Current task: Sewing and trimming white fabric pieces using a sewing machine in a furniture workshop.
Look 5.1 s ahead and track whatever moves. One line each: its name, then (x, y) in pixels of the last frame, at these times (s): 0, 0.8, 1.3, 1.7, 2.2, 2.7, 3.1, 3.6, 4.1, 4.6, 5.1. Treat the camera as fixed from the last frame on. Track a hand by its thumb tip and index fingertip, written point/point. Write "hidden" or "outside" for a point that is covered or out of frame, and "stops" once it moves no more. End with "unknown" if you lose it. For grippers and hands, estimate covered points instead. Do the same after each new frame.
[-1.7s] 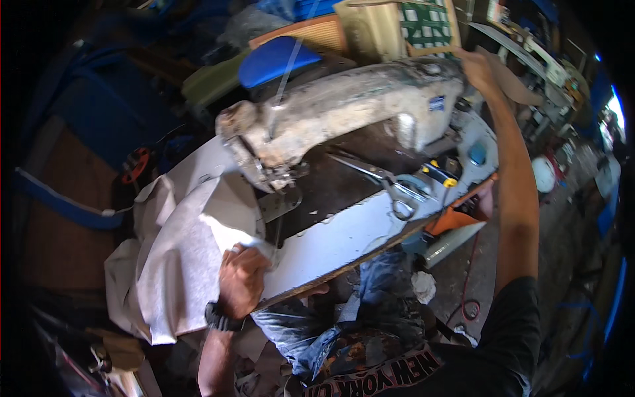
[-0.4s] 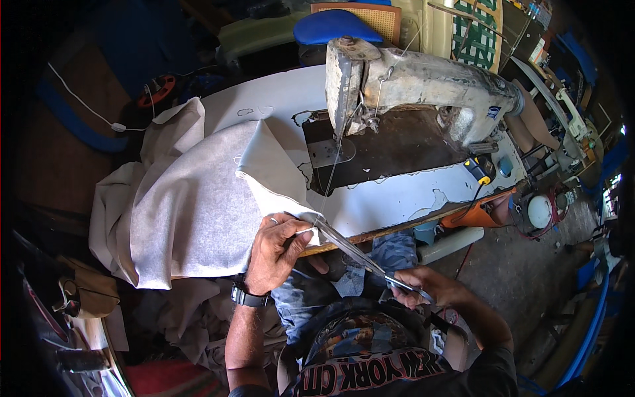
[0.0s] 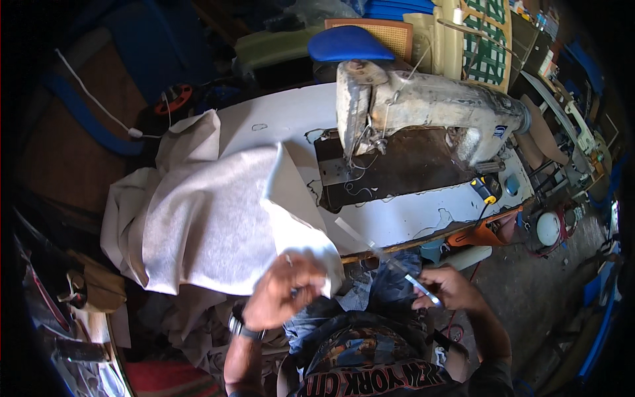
white fabric piece: (218, 213) (280, 194) (280, 195) (278, 199) (272, 198) (275, 203) (275, 195) (284, 156) (282, 158) (286, 150) (284, 151)
metal scissors: (389, 261) (425, 165) (422, 164) (434, 170) stops
left hand: (314, 292)/(323, 282) (247, 222)/(249, 204) (249, 223)/(249, 205) (250, 223)/(247, 205) (245, 221)/(243, 202) (247, 219)/(246, 201) (247, 223)/(244, 207) (248, 221)/(248, 199) (239, 219)/(240, 198) (248, 220)/(247, 202) (246, 220)/(247, 203)
right hand: (410, 307)/(420, 293) (389, 206)/(406, 188) (392, 205)/(406, 188) (429, 206)/(461, 183) (532, 246)/(575, 254) (539, 252)/(581, 267) (513, 242)/(508, 228) (389, 276)/(401, 267) stops

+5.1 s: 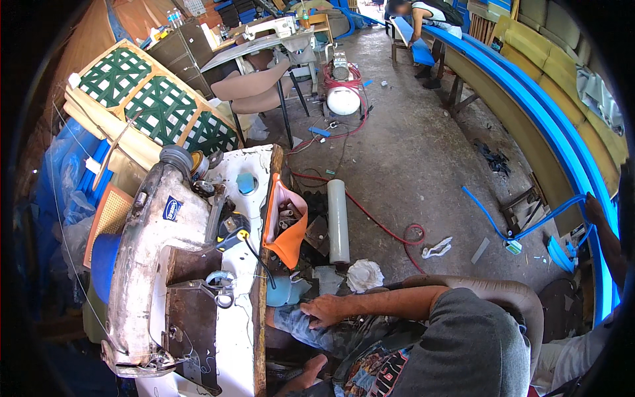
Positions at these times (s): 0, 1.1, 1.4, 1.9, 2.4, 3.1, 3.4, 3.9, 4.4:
white fabric piece: (174, 387) outside outside outside outside outside outside stops
left hand: outside outside outside outside (214, 392)/(178, 382) outside/(212, 396) outside/(225, 392) (223, 390)/(216, 383) (226, 377)/(210, 365)
right hand: (312, 328)/(306, 311) outside outside (268, 393)/(260, 394) (268, 389)/(260, 392) (225, 380)/(217, 376) (212, 361)/(212, 359) (212, 350)/(211, 347) (206, 339)/(205, 336)

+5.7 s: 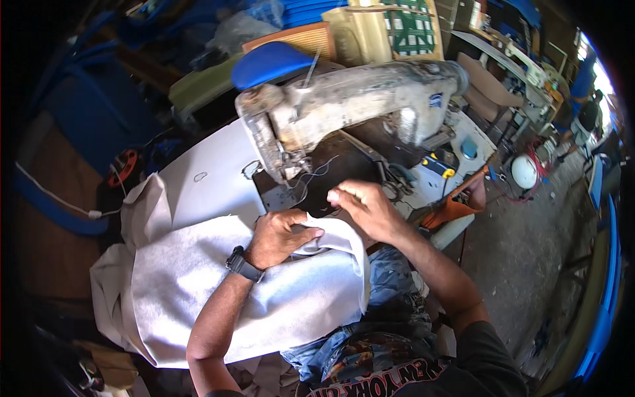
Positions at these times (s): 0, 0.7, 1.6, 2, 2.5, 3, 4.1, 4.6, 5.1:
left hand: (320, 234)/(308, 231) (304, 230)/(299, 217) (310, 227)/(307, 226) (309, 227)/(306, 240) (307, 235)/(306, 216) (297, 233)/(293, 210) (294, 230)/(286, 207) stops
right hand: (333, 204)/(331, 199) (311, 208)/(312, 201) (329, 226)/(341, 203) (320, 200)/(321, 206) (313, 204)/(323, 200) (309, 192)/(318, 192) (377, 140)/(383, 145) (452, 55)/(458, 73) (472, 72)/(469, 78)

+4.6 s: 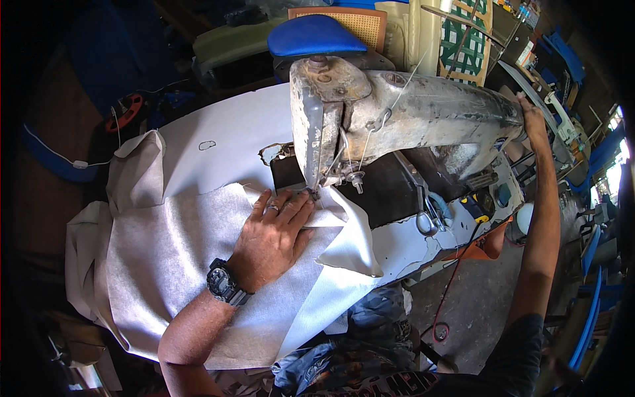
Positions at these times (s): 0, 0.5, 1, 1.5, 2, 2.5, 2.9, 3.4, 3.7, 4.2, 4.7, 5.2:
left hand: (309, 233)/(308, 205) (309, 232)/(309, 202) (319, 252)/(323, 238) (296, 266)/(304, 254) (299, 260)/(313, 243) (309, 270)/(320, 261) (297, 261)/(307, 238) (306, 260)/(323, 233) (306, 263)/(320, 237) (306, 262)/(322, 235) (307, 256)/(320, 233) (303, 247)/(316, 223)
right hand: (516, 96)/(514, 115) (530, 122)/(523, 125) (366, 234)/(348, 228) (341, 243)/(339, 238) (346, 236)/(332, 223) (351, 243)/(346, 235) (347, 244)/(343, 232) (353, 244)/(348, 234) (353, 244)/(346, 233) (353, 243)/(348, 231) (352, 240)/(346, 229) (349, 230)/(343, 224)

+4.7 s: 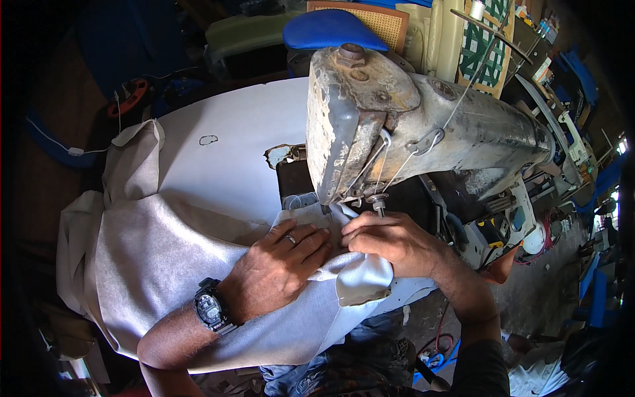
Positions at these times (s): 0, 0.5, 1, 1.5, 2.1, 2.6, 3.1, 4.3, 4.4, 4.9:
white fabric piece: (189, 263) (187, 260) (190, 258) (189, 255) (187, 256) (188, 256) (192, 252) (191, 243) stops
left hand: (308, 272)/(325, 248) (305, 262)/(321, 237) (308, 267)/(325, 247) (305, 252)/(321, 237) (304, 245)/(320, 226) (307, 263)/(322, 246) (307, 262)/(321, 242) (303, 249)/(315, 235) (306, 255)/(322, 238) (307, 259)/(316, 242)
right hand: (359, 258)/(353, 247) (356, 247)/(351, 241) (357, 251)/(350, 243) (354, 244)/(348, 236) (353, 239)/(346, 229) (356, 244)/(347, 234) (354, 244)/(350, 236) (348, 246)/(345, 239) (350, 248)/(347, 241) (352, 255)/(346, 245)

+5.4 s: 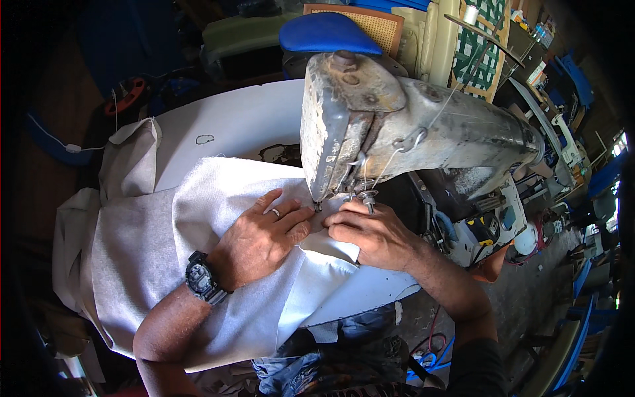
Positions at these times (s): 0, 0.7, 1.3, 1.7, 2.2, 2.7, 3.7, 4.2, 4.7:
white fabric piece: (189, 238) (183, 273) (181, 250) (189, 237) (196, 235) (198, 236) (196, 224) (194, 218) (189, 215)
left hand: (293, 239)/(301, 226) (310, 320)/(307, 300) (293, 294)/(307, 276) (312, 283)/(331, 250) (312, 280)/(325, 262) (303, 287)/(318, 267) (299, 271)/(314, 252) (297, 256)/(308, 234) (299, 251)/(312, 233)
right hand: (344, 241)/(332, 234) (350, 263)/(311, 256) (351, 262)/(346, 256) (353, 274)/(355, 264) (350, 273)/(351, 260) (357, 273)/(345, 264) (357, 256)/(341, 250) (358, 239)/(338, 233) (359, 237)/(347, 234)

